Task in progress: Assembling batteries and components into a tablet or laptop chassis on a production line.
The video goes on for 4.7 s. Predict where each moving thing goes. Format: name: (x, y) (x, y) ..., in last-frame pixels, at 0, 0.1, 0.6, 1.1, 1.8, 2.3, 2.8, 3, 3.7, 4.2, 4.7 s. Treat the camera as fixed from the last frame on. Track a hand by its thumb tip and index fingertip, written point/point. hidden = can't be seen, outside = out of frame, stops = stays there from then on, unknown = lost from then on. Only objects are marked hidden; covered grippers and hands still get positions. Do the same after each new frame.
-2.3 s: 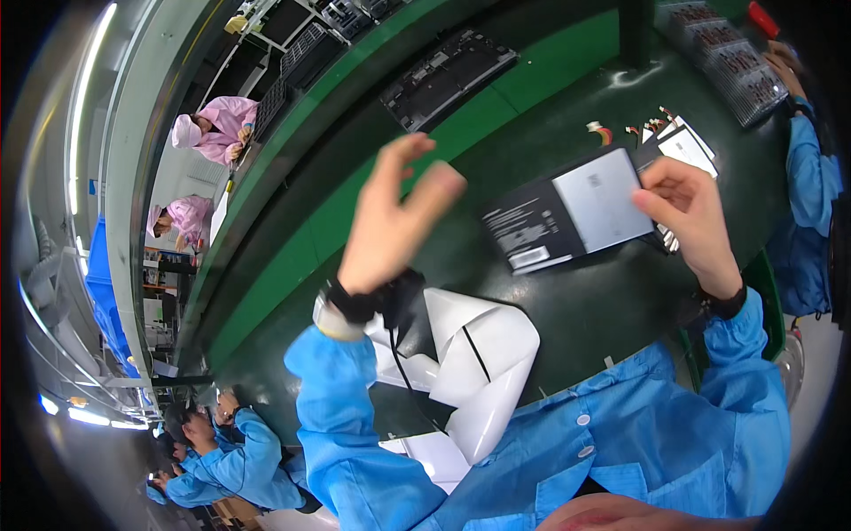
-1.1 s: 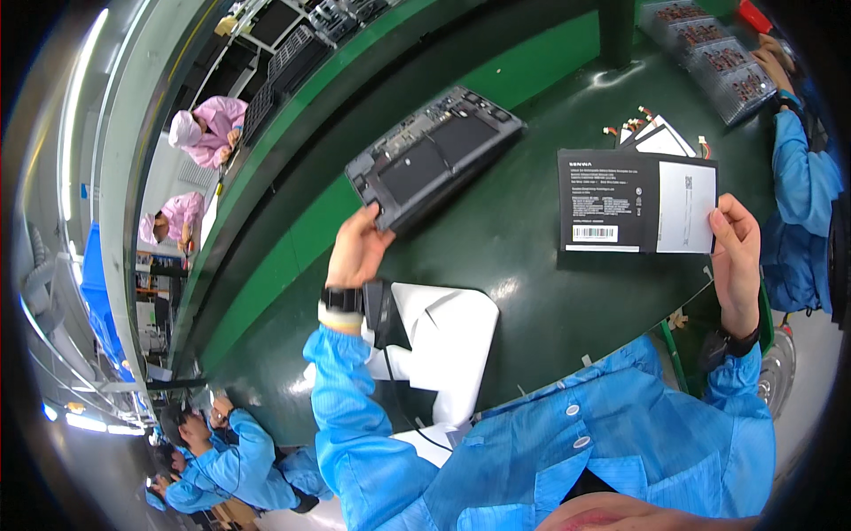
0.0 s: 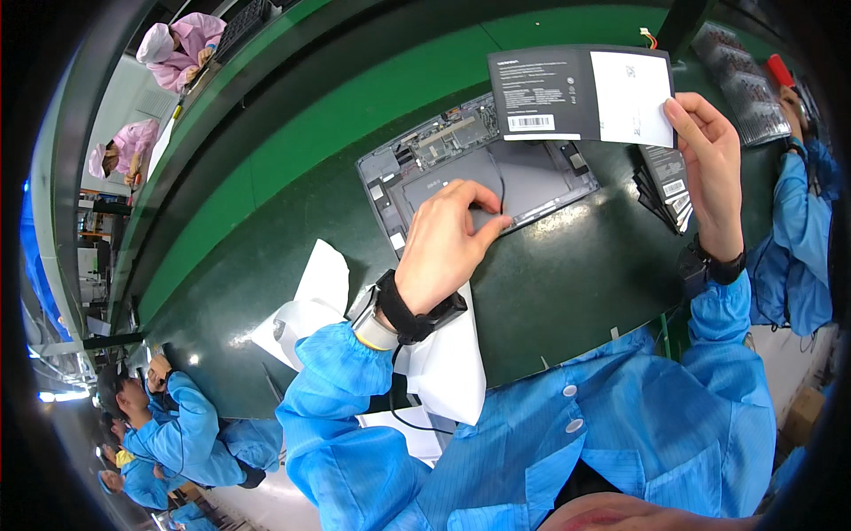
black and silver battery pack: (582, 96) (569, 92) (491, 178) (482, 193) stops
left hand: (504, 223)/(490, 208) (500, 234)/(494, 221) (497, 297)/(514, 270) (416, 231)/(397, 185) (428, 256)/(393, 186) (444, 279)/(400, 177) (447, 280)/(408, 190) (440, 287)/(408, 192) (456, 293)/(468, 217) (480, 272)/(476, 182) (444, 287)/(434, 209)
right hand: (670, 102)/(659, 98) (658, 97)/(649, 97) (565, 149)/(569, 158) (555, 163)/(567, 164) (550, 153)/(545, 121) (549, 149)/(547, 120) (547, 151)/(539, 124) (554, 157)/(543, 127) (541, 212)/(514, 166) (519, 264)/(487, 184) (528, 247)/(508, 160)

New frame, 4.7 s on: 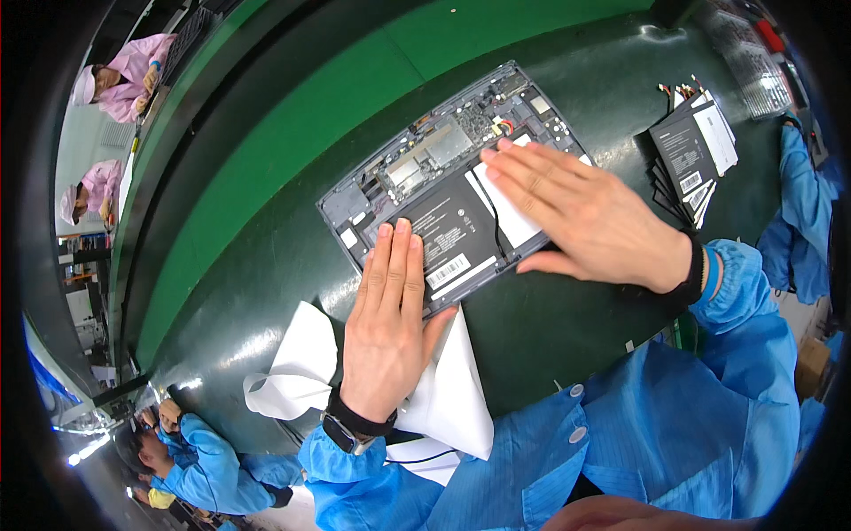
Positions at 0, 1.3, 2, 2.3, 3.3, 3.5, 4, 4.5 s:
black and silver battery pack: (468, 219) (468, 219) (468, 219) (468, 219) (468, 219) (468, 219) (393, 143) (286, 99)
gray tablet chassis: (455, 189) (455, 189) (455, 189) (455, 189) (455, 189) (455, 189) (384, 127) (262, 118)
left hand: (438, 314)/(415, 235) (437, 303)/(403, 233) (425, 316)/(437, 258) (472, 300)/(479, 234) (411, 289)/(381, 230) (319, 255)/(326, 243) (260, 148)/(294, 155) (180, 139)/(193, 147)
right hand: (529, 264)/(497, 167) (552, 236)/(527, 149) (560, 241)/(518, 211) (543, 260)/(504, 222) (544, 224)/(534, 143) (557, 213)/(560, 126) (545, 206)/(569, 112) (542, 248)/(531, 174)

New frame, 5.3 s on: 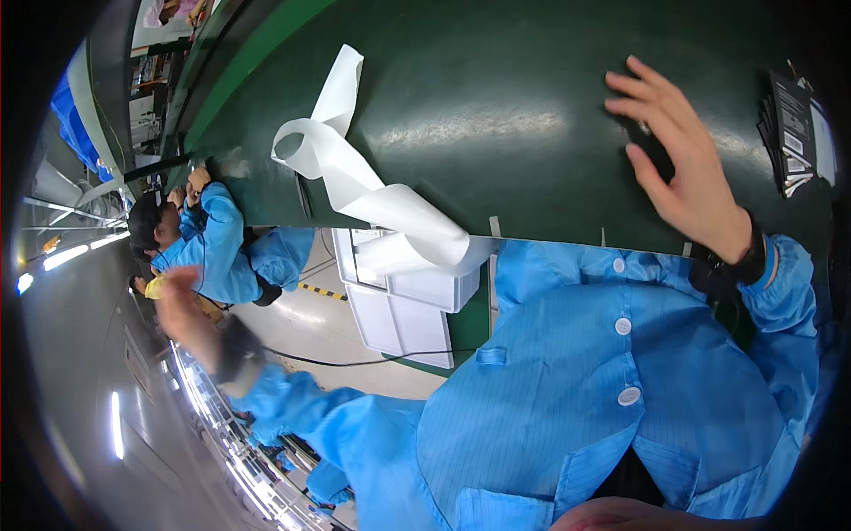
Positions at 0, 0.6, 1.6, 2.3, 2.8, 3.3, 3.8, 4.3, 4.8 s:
long white label backing strip: (366, 192) (355, 229) (448, 269) (458, 176) (377, 133) (467, 146) (397, 160) (480, 140) (523, 155)
black and silver battery pack: hidden (349, 257) (642, 73) (651, 101) stops
left hand: (166, 285)/(185, 270) (342, 258)/(336, 262) (585, 1)/outside (398, 322)/(384, 270) (361, 232)/(369, 218) (225, 140)/(289, 85) (295, 172)/(306, 138) (478, 190)/(391, 67) (490, 288)/(502, 267)
right hand: (644, 147)/(621, 108) (458, 278)/(445, 224) (504, 279)/(503, 274) (532, 142)/(501, 159) (525, 159)/(453, 55) (473, 210)/(441, 183) (484, 221)/(445, 163) (536, 22)/outside unknown

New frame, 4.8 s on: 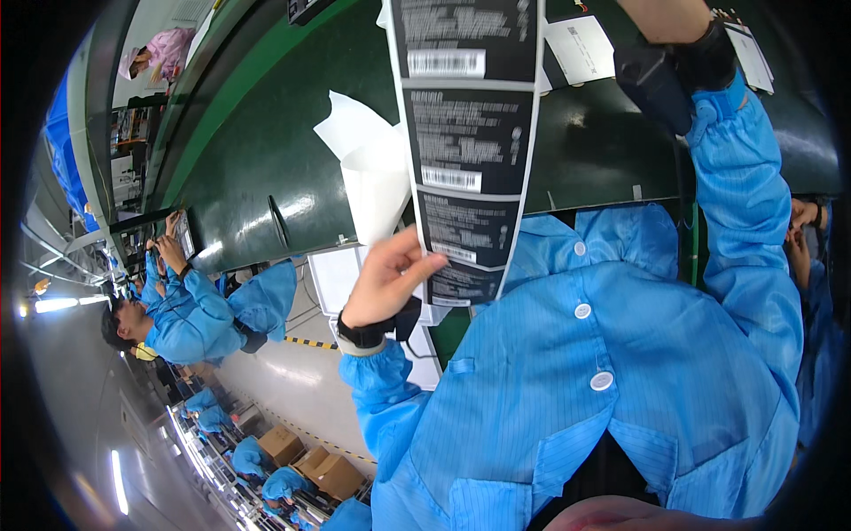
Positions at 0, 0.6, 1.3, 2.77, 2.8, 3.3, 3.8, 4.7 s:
long white label backing strip: (459, 133) (421, 125) (448, 124) (363, 92) (363, 92) (342, 94) (339, 105) (339, 105)
black printed label: hidden (403, 91) (466, 135) (554, 54) (541, 55) (501, 68) (501, 65) (516, 73)
left hand: (450, 259)/(460, 239) (365, 91)/(292, 43) (454, 130)/(412, 105) (366, 133)/(397, 86) (391, 136)/(418, 89) (453, 141)/(463, 93) (453, 126)/(460, 85) (455, 126)/(474, 85)

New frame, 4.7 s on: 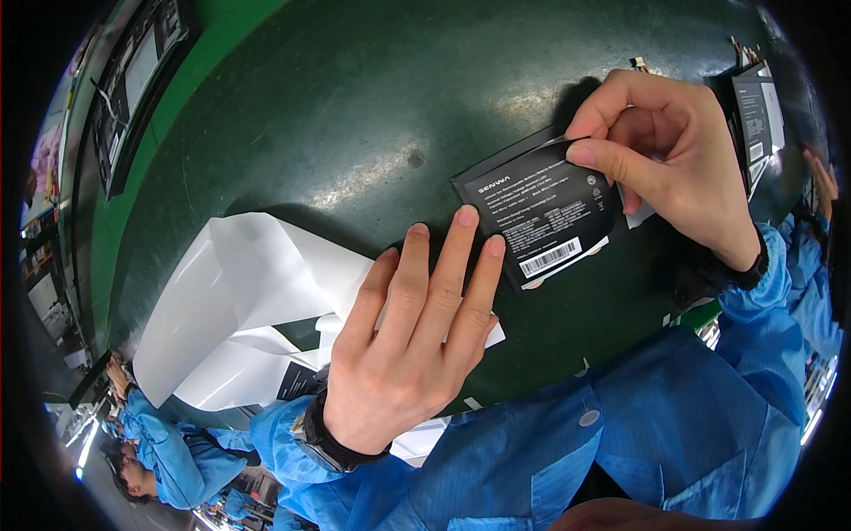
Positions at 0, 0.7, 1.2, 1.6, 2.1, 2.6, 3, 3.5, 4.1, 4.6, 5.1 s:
black and silver battery pack: (572, 190) (572, 190) (572, 190) (572, 190) (572, 190) (572, 190) (572, 190) (572, 190) (572, 190) (546, 150) (559, 147)
black printed label: (540, 212) (529, 214) (531, 207) (515, 200) (515, 200) (515, 200) (515, 200) (515, 200) (513, 190) (511, 183) (524, 174)
left hand: (461, 311)/(480, 246) (433, 307)/(474, 241) (430, 302)/(472, 237) (427, 302)/(466, 240) (444, 301)/(463, 243) (431, 303)/(465, 231) (437, 296)/(468, 230) (448, 293)/(469, 227) (449, 280)/(461, 231) (444, 277)/(457, 226) (440, 273)/(453, 222)

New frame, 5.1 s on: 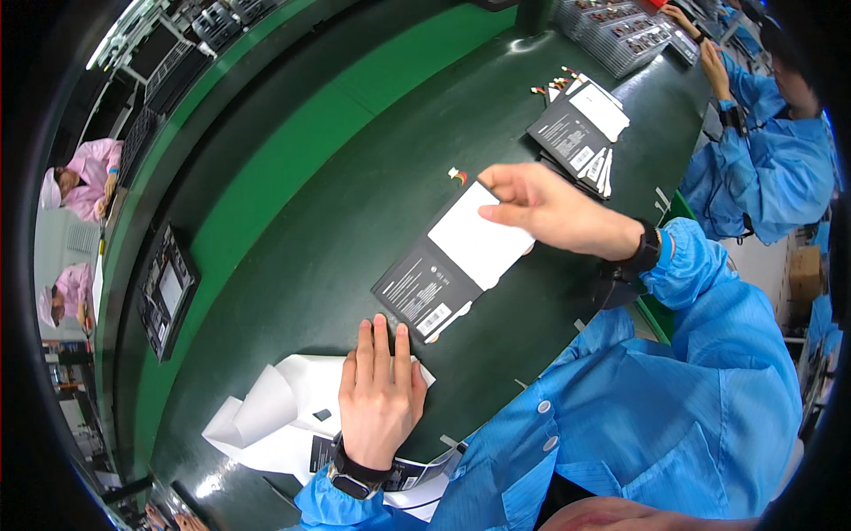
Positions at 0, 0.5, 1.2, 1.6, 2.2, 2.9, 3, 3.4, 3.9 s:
black and silver battery pack: (452, 262) (583, 119) hidden hidden hidden hidden hidden hidden hidden
black printed label: (423, 288) (569, 129) hidden hidden hidden hidden hidden hidden hidden
white plastic tray: hidden hidden (408, 523) (408, 523) (405, 495) (449, 530) (456, 529) (444, 530) outside
left hand: (405, 366)/(399, 330) (404, 367)/(399, 331) (319, 368)/(325, 334) outside outside outside outside outside outside
right hand: (484, 208)/(469, 198) (615, 83)/(610, 78) (480, 464)/(435, 485) (454, 449)/(413, 450) (448, 449)/(411, 456) stops

